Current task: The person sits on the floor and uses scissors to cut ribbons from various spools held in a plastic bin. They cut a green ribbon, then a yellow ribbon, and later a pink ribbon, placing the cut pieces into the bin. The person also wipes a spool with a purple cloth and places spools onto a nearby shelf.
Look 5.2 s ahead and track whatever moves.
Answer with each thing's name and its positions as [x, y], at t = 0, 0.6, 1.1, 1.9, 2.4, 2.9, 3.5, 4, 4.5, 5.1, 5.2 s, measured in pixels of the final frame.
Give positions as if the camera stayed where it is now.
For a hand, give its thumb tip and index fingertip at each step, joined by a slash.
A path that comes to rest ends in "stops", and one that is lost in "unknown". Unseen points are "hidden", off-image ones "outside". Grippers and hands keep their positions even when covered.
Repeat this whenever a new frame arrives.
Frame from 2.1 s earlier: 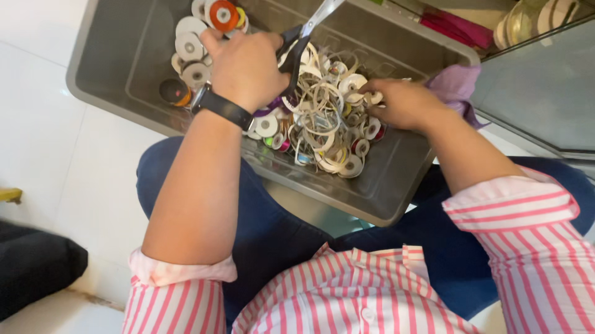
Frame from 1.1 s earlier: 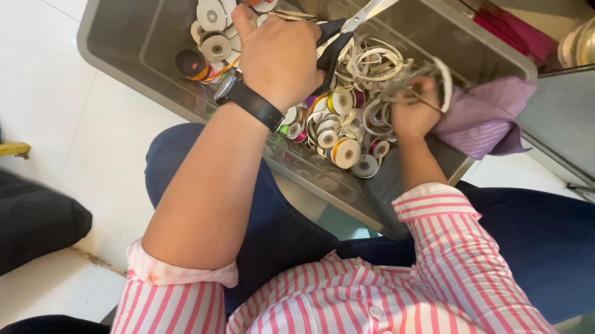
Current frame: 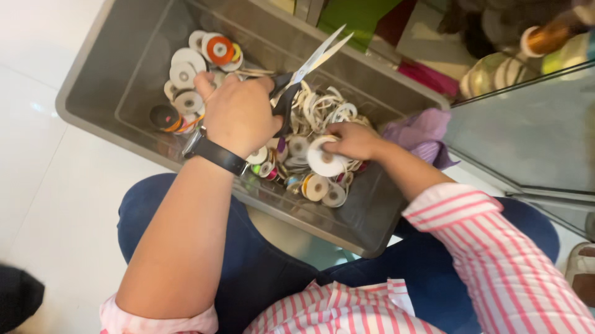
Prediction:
black-handled scissors: [293, 82] [304, 80] [344, 102] [329, 88] [299, 49] [272, 27] [272, 40] [335, 70] [307, 57] [307, 90] [303, 95]
purple cloth: [420, 135] [420, 135] [362, 112] [333, 96] [338, 106] [312, 66] [310, 67] [396, 103] [451, 102] [382, 171] [385, 170]
orange ribbon spool: [326, 156] [392, 156] [419, 76] [377, 103] [472, 58] outside outside hidden hidden hidden hidden
left hand: [276, 118]/[269, 103] [296, 118]/[283, 102] [381, 143]/[374, 120] [343, 97]/[326, 85] [347, 79]/[349, 71] [311, 56]/[309, 59] [312, 64]/[310, 67] [368, 121]/[371, 88] [344, 98]/[312, 50] [294, 118]/[290, 108] [284, 114]/[281, 111]
right hand: [321, 147]/[325, 141] [389, 145]/[398, 143] [444, 74]/[405, 66] [371, 118]/[372, 99] [483, 77]/[489, 53] outside outside [432, 115]/[466, 93] [492, 115]/[509, 96] [420, 183]/[408, 163] [425, 181]/[411, 160]

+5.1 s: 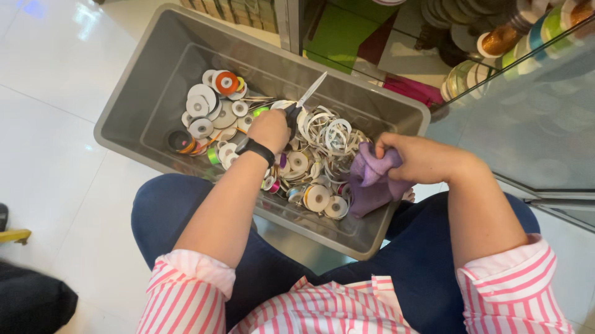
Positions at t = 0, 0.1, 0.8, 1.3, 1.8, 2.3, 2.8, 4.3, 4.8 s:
black-handled scissors: [297, 108] [293, 112] [324, 170] [343, 205] stops
purple cloth: [375, 178] [377, 177] [399, 129] [393, 130] [386, 131] [404, 108] [373, 109] [401, 105] [423, 104]
orange ribbon spool: [316, 198] [316, 198] hidden hidden hidden [335, 142] [349, 87] outside outside
left hand: [286, 132]/[283, 124] [276, 129]/[275, 127] [339, 204]/[330, 208] [318, 198]/[321, 176] [326, 202]/[324, 186] [336, 146]/[331, 131] [344, 109]/[340, 71] outside outside
right hand: [391, 177]/[381, 160] [395, 175]/[383, 157] [424, 132]/[414, 110] [413, 133]/[403, 112] [397, 136]/[386, 111] [421, 110]/[423, 73] [393, 95]/[393, 80] [414, 80]/[434, 52] [439, 75]/[464, 45]

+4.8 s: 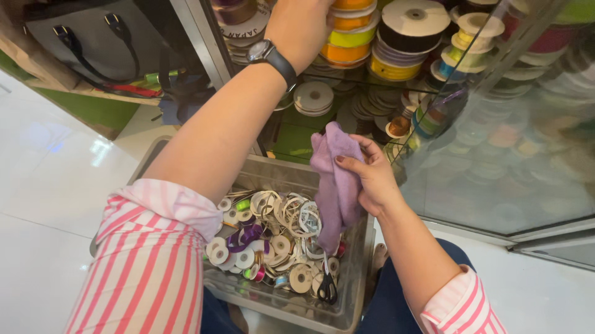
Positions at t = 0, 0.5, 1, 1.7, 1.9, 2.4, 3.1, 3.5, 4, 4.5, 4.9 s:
purple cloth: [336, 181] [331, 170] [306, 195] [328, 191] [334, 185] [285, 212] [317, 195] [314, 244] [328, 260] [328, 269] [329, 269]
thin yellow ribbon spool: hidden hidden hidden [282, 247] [275, 247] [288, 183] [285, 177] [275, 174] [346, 127] [345, 119] [345, 119]
left hand: [319, 14]/[326, 5] [323, 184]/[315, 152] [272, 193]/[269, 173] [254, 255]/[259, 248] [264, 247]/[269, 238] [272, 198]/[273, 189] [267, 189]/[268, 179] [255, 179]/[255, 173] [331, 134]/[333, 130] [312, 106]/[313, 86] [313, 115]/[313, 96]
right hand: [338, 160]/[350, 138] [330, 168]/[339, 149] [311, 182]/[316, 166] [331, 168]/[338, 163] [343, 170]/[350, 160] [290, 214]/[285, 194] [325, 169]/[329, 156] [299, 204]/[297, 205] [302, 248]/[306, 241] [310, 255]/[314, 252] [308, 256]/[314, 251]

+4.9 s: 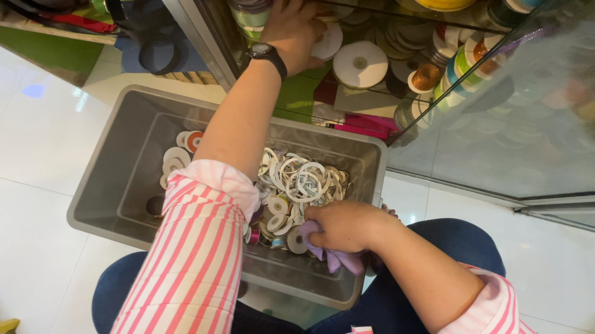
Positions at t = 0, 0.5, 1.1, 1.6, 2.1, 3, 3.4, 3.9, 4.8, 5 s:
purple cloth: [337, 252] [336, 254] [336, 253] [335, 254] [336, 253] [350, 218] [342, 224] [346, 228] [319, 189] [306, 186]
thin yellow ribbon spool: [360, 64] [360, 64] [349, 53] [313, 28] [322, 27] hidden hidden hidden [299, 34] [299, 34]
brown ribbon spool: hidden hidden hidden hidden hidden hidden hidden hidden [283, 174] [269, 153]
white cardboard ring offcut: hidden hidden hidden hidden hidden hidden hidden hidden [256, 160] [239, 150]
left hand: [320, 58]/[320, 31] [325, 26]/[343, 10] [391, 94]/[394, 73] [343, 59]/[351, 40] [335, 52]/[335, 20] [259, 211]/[260, 204] [257, 196]/[257, 184] [257, 208]/[259, 184] [280, 182]/[269, 151] [263, 173]/[248, 141]
right hand: [314, 239]/[319, 229] [313, 240]/[319, 229] [315, 240]/[318, 230] [313, 242]/[318, 231] [317, 239]/[319, 231] [329, 197]/[334, 199] [325, 208]/[324, 211] [329, 211]/[331, 212] [300, 173]/[300, 162] [282, 193]/[278, 181]

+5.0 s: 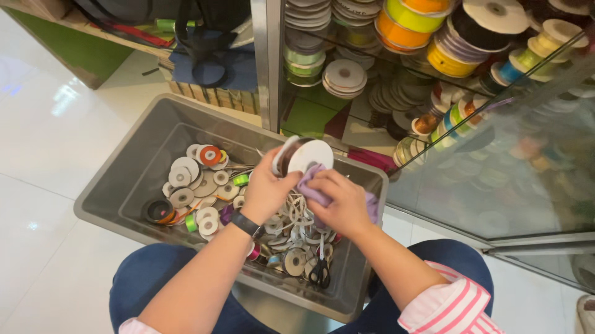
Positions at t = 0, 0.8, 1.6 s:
purple cloth: [333, 191] [342, 212] [332, 196]
brown ribbon spool: [307, 160] [338, 164] [305, 168]
white cardboard ring offcut: [282, 154] [233, 134] hidden
left hand: [300, 175]/[289, 149] [280, 158]/[260, 121] [292, 153]/[307, 153]
right hand: [311, 196]/[310, 184] [340, 166]/[346, 154] [324, 197]/[341, 172]

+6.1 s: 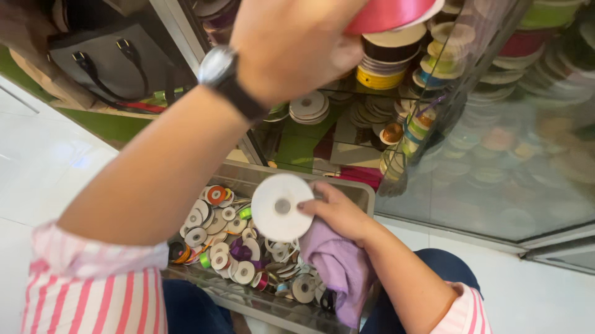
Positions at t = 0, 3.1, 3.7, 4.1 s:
purple cloth: [339, 264] [336, 203] [210, 192] [179, 204]
brown ribbon spool: [283, 207] [374, 99] [374, 99] hidden
right hand: [302, 207]/[298, 194] [353, 160]/[353, 146] [315, 186]/[311, 174] [310, 192]/[312, 179]

